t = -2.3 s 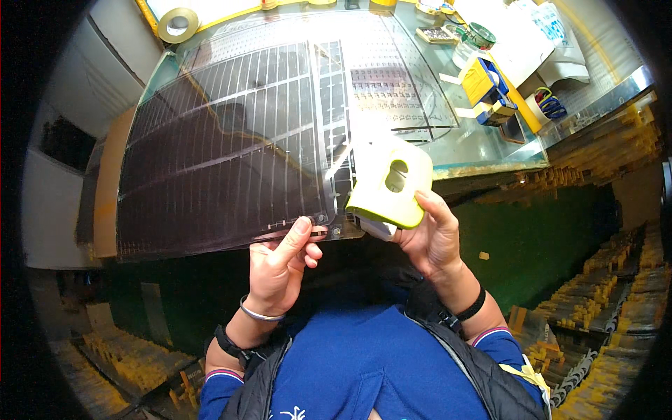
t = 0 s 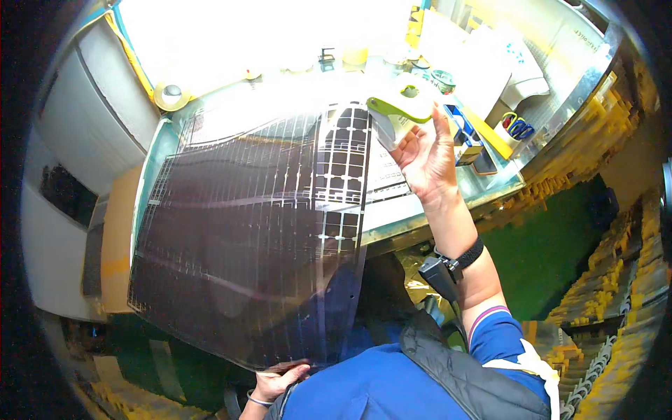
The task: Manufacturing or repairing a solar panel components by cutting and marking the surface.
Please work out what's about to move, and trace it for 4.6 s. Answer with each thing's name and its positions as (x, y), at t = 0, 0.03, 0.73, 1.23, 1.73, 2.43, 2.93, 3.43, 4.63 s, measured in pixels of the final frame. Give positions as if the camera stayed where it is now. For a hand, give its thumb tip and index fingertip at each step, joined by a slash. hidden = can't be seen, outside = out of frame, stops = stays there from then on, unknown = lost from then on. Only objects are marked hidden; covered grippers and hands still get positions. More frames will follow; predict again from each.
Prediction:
dark gridded film sheets: (252, 236) (252, 236) (254, 240) (254, 240) (248, 240) (237, 222) (239, 219) (244, 219) (254, 234)
lime green hole punch: (401, 105) (402, 105) (394, 161) (388, 188) (404, 184) (357, 314) (403, 224) (381, 238) (386, 195)
left hand: (304, 367)/(303, 360) (304, 367)/(303, 360) (304, 368)/(303, 364) (310, 365)/(309, 363) (309, 354)/(307, 346) (309, 305)/(308, 293) (304, 280)/(311, 277) (312, 284)/(316, 278) (323, 327)/(323, 323)
right hand: (440, 106)/(406, 103) (441, 106)/(406, 103) (429, 161)/(403, 146) (420, 193)/(396, 177) (433, 190)/(418, 179) (386, 313)/(342, 282) (436, 230)/(411, 212) (411, 235)/(384, 227) (416, 194)/(391, 183)

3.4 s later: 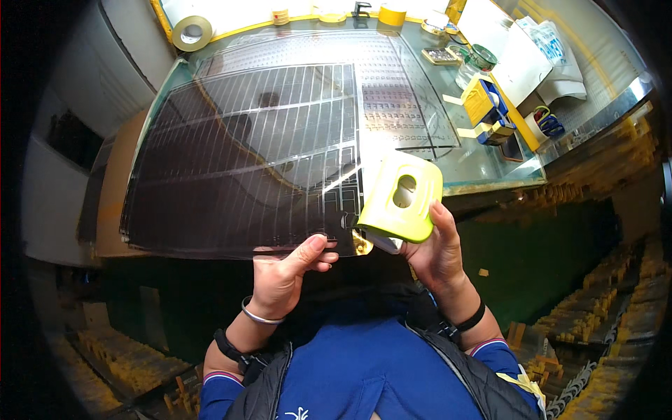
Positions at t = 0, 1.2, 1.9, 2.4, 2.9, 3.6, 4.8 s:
dark gridded film sheets: (250, 157) (259, 177) (261, 182) (261, 173) (259, 172) (259, 173) (257, 178)
lime green hole punch: (400, 199) (412, 155) (406, 161) (440, 92) (445, 62) (440, 62) (409, 138)
left hand: (316, 240)/(321, 234) (320, 290)/(320, 286) (320, 296)/(322, 290) (305, 316)/(307, 311) (299, 324)/(299, 316) (295, 329)/(297, 321) (298, 321)/(301, 316)
right hand: (434, 202)/(404, 189) (447, 158)/(418, 143) (440, 169)/(420, 152) (476, 102)/(450, 88) (482, 72)/(457, 61) (476, 72)/(449, 63) (442, 151)/(418, 133)

